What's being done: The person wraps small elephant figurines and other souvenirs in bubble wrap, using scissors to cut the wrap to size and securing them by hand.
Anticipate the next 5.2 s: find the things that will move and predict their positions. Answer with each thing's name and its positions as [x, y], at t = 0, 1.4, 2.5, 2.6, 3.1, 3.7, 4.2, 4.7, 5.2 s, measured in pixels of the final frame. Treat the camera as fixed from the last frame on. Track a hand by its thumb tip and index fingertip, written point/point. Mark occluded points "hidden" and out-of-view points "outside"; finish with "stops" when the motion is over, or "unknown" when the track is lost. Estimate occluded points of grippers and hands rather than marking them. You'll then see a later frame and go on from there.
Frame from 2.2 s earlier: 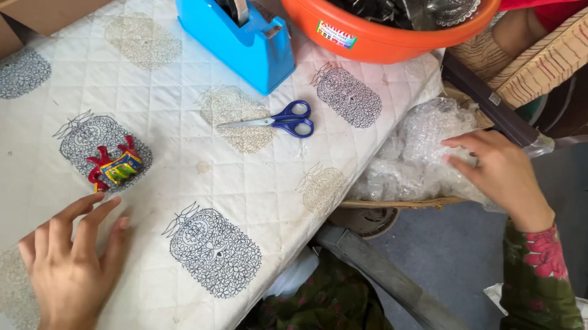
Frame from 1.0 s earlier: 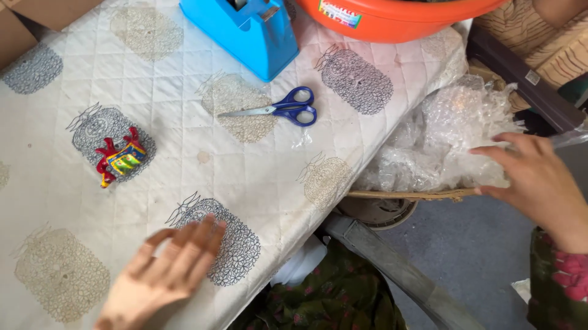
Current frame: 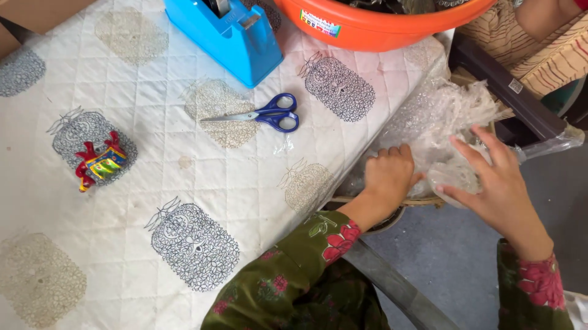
clear bubble wrap sheet: [446, 151] [366, 177] [210, 244] [209, 241] [155, 255] [94, 186] [45, 189] [53, 177] [47, 185]
left hand: [417, 179]/[399, 156] [293, 200]/[293, 184] [83, 233]/[64, 215] [77, 235]/[57, 221] [59, 227]/[34, 221] outside outside outside outside
right hand: [438, 188]/[451, 138] [430, 159]/[397, 133] unknown

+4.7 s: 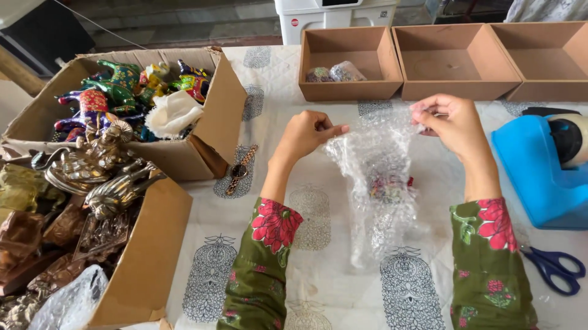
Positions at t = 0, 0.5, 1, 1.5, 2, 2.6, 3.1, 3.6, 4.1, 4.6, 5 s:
clear bubble wrap sheet: [379, 179] [383, 183] [371, 225] [371, 228] [382, 224] [392, 213] [393, 218] [398, 175] [436, 228] [358, 271] [369, 232]
left hand: [348, 128]/[330, 134] [337, 102]/[342, 107] [333, 125]/[327, 124] [354, 134]/[355, 136] [355, 126]/[351, 130] [355, 127]/[351, 132] [350, 123]/[349, 126] [318, 114]/[317, 119] [314, 147]/[320, 147] [309, 171]/[308, 172] [299, 166]/[296, 162]
right hand: [418, 112]/[416, 110] [440, 107]/[438, 100] [391, 129]/[387, 126] [370, 155]/[386, 141] [372, 173]/[373, 152] [400, 160]/[395, 154] [405, 164]/[401, 161] [471, 143]/[466, 134] [483, 166]/[472, 153] [398, 298]/[405, 265] [403, 296]/[387, 237]

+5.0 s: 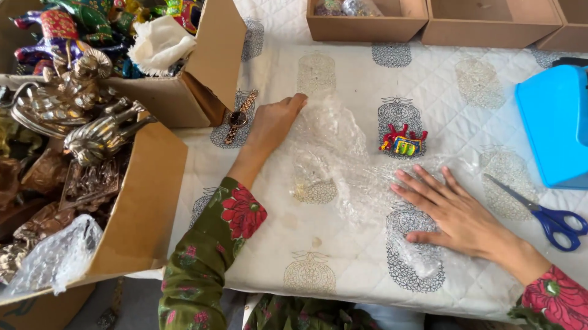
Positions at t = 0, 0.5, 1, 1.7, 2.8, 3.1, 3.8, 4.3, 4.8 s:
clear bubble wrap sheet: [377, 179] [392, 194] [400, 192] [401, 186] [388, 183] [383, 183] [381, 187] [378, 191] [387, 200]
left hand: [304, 106]/[301, 101] [300, 124]/[280, 111] [311, 223]/[328, 210] [325, 198]/[311, 150] [333, 200]/[331, 142] [332, 195]/[332, 144] [306, 201]/[304, 127] [314, 151]/[288, 91] [322, 157]/[312, 147]
right hand: [408, 242]/[396, 184] [427, 234]/[415, 172] [384, 224]/[377, 185] [393, 224]/[386, 168] [398, 226]/[388, 169] [415, 208]/[396, 168] [402, 192]/[404, 170] [395, 214]/[391, 163] [395, 214]/[393, 164]

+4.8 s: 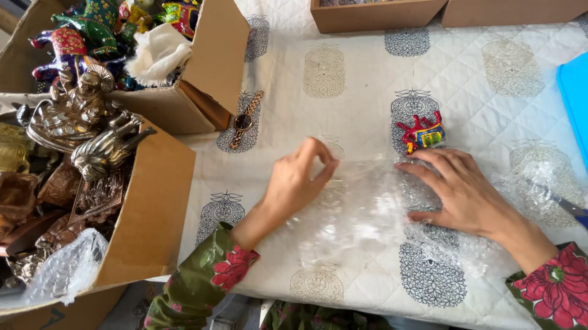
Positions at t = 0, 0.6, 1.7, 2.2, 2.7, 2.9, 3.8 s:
small red painted elephant figurine: [424, 135] [424, 135] [424, 135] [427, 109] [442, 141] [431, 153] [448, 135]
clear bubble wrap sheet: [395, 206] [389, 192] [393, 179] [403, 176] [417, 194] [417, 194] [402, 182]
left hand: [326, 160]/[315, 151] [349, 203]/[340, 134] [316, 124]/[296, 122] [404, 127]/[408, 97] [422, 145]/[417, 134] [416, 162]/[414, 146] [355, 206]/[363, 150]
right hand: [407, 220]/[404, 165] [414, 197]/[410, 163] [405, 209]/[392, 153] [419, 206]/[407, 142] [439, 189]/[435, 128] [436, 165]/[436, 139] [452, 149]/[468, 115]

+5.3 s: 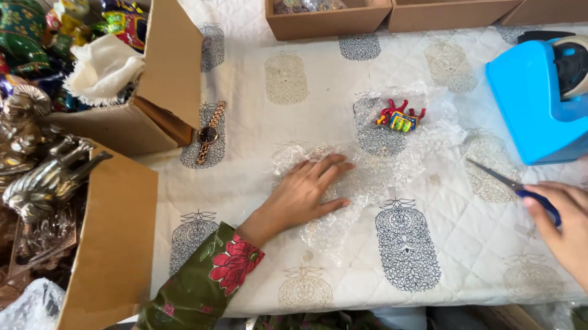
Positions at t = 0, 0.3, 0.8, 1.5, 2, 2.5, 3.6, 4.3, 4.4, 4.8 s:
blue-handled scissors: [521, 190] [528, 193] [530, 200] [437, 233] [459, 231] [427, 201] [404, 208] [401, 200] stops
clear bubble wrap sheet: [377, 167] [374, 165] [372, 162] [369, 163] [366, 160] [374, 154] [375, 162] stops
left hand: [347, 204]/[349, 166] [350, 204]/[363, 176] [350, 234]/[366, 189] [352, 236]/[366, 190] [350, 210]/[358, 185] [355, 190]/[359, 175] [364, 205]/[371, 197] [365, 213]/[378, 197] stops
right hand: [523, 197]/[531, 189] [549, 213]/[553, 201] [549, 231]/[554, 220] [448, 243]/[459, 266] [469, 258]/[477, 248] [444, 214]/[432, 219] [417, 223]/[422, 244] [412, 212]/[420, 236] stops

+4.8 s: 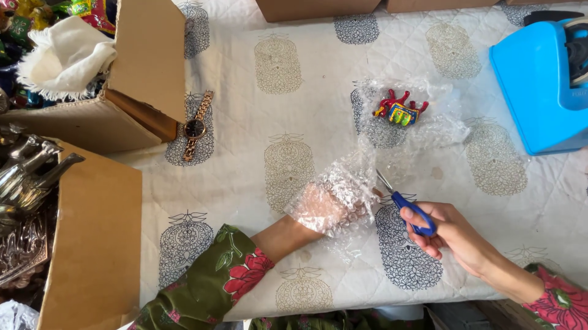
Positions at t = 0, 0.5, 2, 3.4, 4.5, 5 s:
blue-handled scissors: [396, 195] [391, 193] [382, 183] [366, 160] [360, 147] [354, 140]
clear bubble wrap sheet: [374, 159] [373, 161] [362, 160] [358, 160] [353, 156] [353, 153]
left hand: [361, 211]/[376, 196] [366, 212]/[376, 198] [371, 194]/[323, 135] stops
right hand: [409, 211]/[420, 229] [403, 207]/[412, 227] [389, 200]/[399, 220] [375, 171]/[386, 194] [368, 157]/[378, 180] [362, 150]/[375, 171]

